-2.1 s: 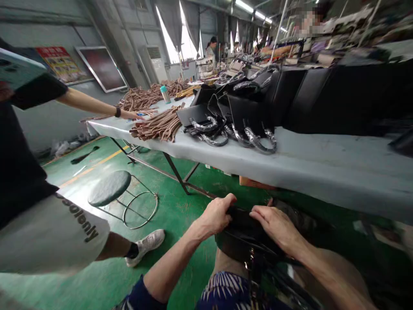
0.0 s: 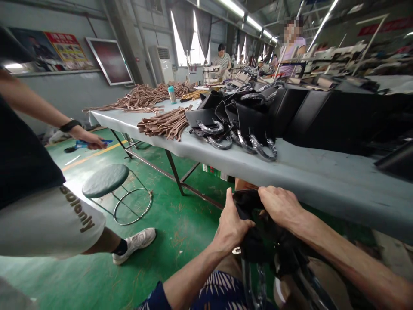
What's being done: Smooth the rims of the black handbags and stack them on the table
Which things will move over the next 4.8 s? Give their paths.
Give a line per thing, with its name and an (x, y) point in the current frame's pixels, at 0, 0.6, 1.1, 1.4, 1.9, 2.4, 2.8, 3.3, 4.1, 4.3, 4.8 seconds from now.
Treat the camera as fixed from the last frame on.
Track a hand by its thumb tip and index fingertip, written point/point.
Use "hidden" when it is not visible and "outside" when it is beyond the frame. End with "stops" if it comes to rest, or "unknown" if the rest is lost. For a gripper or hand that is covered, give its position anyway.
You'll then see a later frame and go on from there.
black handbag with wrapped handles: (265, 237) (257, 257) (255, 255) (253, 254) (262, 257) (265, 260) (264, 260) (263, 259) (261, 255) stops
left hand: (250, 223)/(228, 188) (227, 234)/(231, 215) (224, 231)/(232, 225) (228, 233)/(231, 224) (231, 219)/(230, 222) (242, 224)/(240, 223) (239, 218)/(238, 220) (241, 217)/(240, 219) (239, 213)/(238, 216) stops
right hand: (266, 201)/(264, 202) (261, 225)/(262, 231) (259, 223)/(260, 230) (259, 223)/(261, 230) (259, 223)/(261, 231) (259, 224)/(262, 233) (257, 224)/(263, 233) (258, 219)/(256, 217) (251, 215)/(251, 215) (250, 212)/(250, 215) (248, 210)/(251, 216)

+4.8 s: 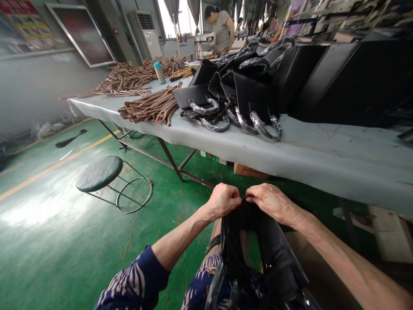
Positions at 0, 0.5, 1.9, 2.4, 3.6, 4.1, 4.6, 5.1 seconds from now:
black handbag with wrapped handles: (261, 244) (259, 243) (239, 235) (240, 232) (236, 232) (236, 236) stops
left hand: (238, 200)/(238, 203) (238, 199)/(238, 203) (209, 207)/(224, 197) (229, 207)/(233, 205) (231, 204)/(232, 201) (241, 210)/(246, 206) (246, 210)/(254, 207) (245, 210)/(248, 210)
right hand: (249, 198)/(252, 204) (244, 200)/(247, 202) (263, 220)/(275, 235) (260, 217)/(266, 229) (259, 214)/(267, 226) (258, 212)/(263, 221) stops

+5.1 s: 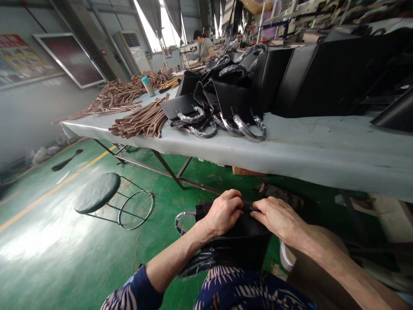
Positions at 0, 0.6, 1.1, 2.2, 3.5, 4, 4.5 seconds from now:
left hand: (240, 212)/(243, 211) (224, 212)/(224, 212) (226, 209)/(225, 213) (229, 208)/(233, 201) (243, 207)/(242, 211) (223, 218)/(223, 205) (217, 220)/(218, 212)
right hand: (254, 211)/(259, 219) (252, 210)/(259, 219) (252, 210)/(261, 220) (252, 209)/(260, 219) (249, 212)/(251, 209) (249, 209)/(251, 217) (244, 210)/(244, 210)

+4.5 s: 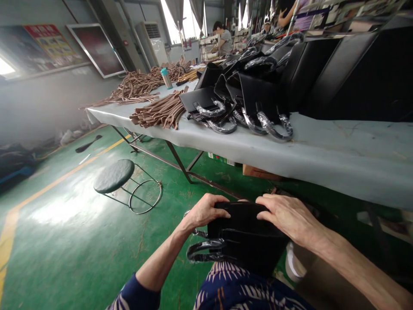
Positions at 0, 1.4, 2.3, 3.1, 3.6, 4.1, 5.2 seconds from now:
black handbag with wrapped handles: (245, 237) (250, 249) (264, 256) (265, 260) (267, 263) (268, 260) (249, 240)
left hand: (230, 217)/(231, 209) (241, 211)/(242, 210) (244, 216)/(245, 214) (242, 215)/(243, 217) (242, 218)/(243, 221) (257, 230)/(254, 222) (241, 209)/(235, 211)
right hand: (260, 212)/(260, 212) (245, 207)/(250, 216) (256, 215)/(254, 222) (246, 214)/(245, 225) (244, 217)/(254, 233) (270, 222)/(279, 237) (271, 204)/(278, 218)

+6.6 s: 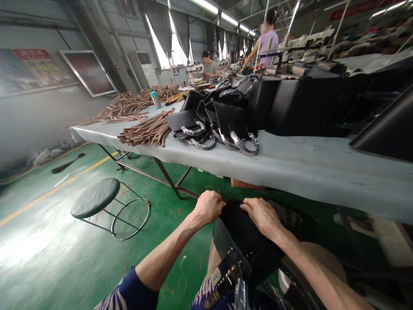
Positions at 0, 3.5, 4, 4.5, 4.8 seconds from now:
black handbag with wrapped handles: (242, 245) hidden (206, 86) (209, 95) (209, 95)

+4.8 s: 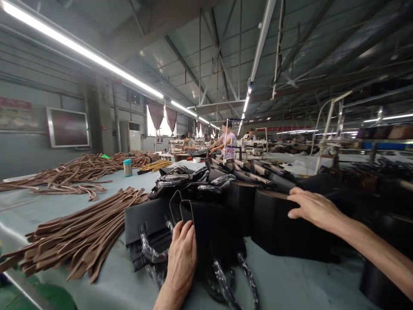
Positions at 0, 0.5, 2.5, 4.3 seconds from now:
black handbag with wrapped handles: (290, 226) (304, 286) hidden hidden
left hand: (195, 236)/(200, 225) (183, 240)/(188, 228) unknown
right hand: (292, 210)/(290, 206) outside unknown

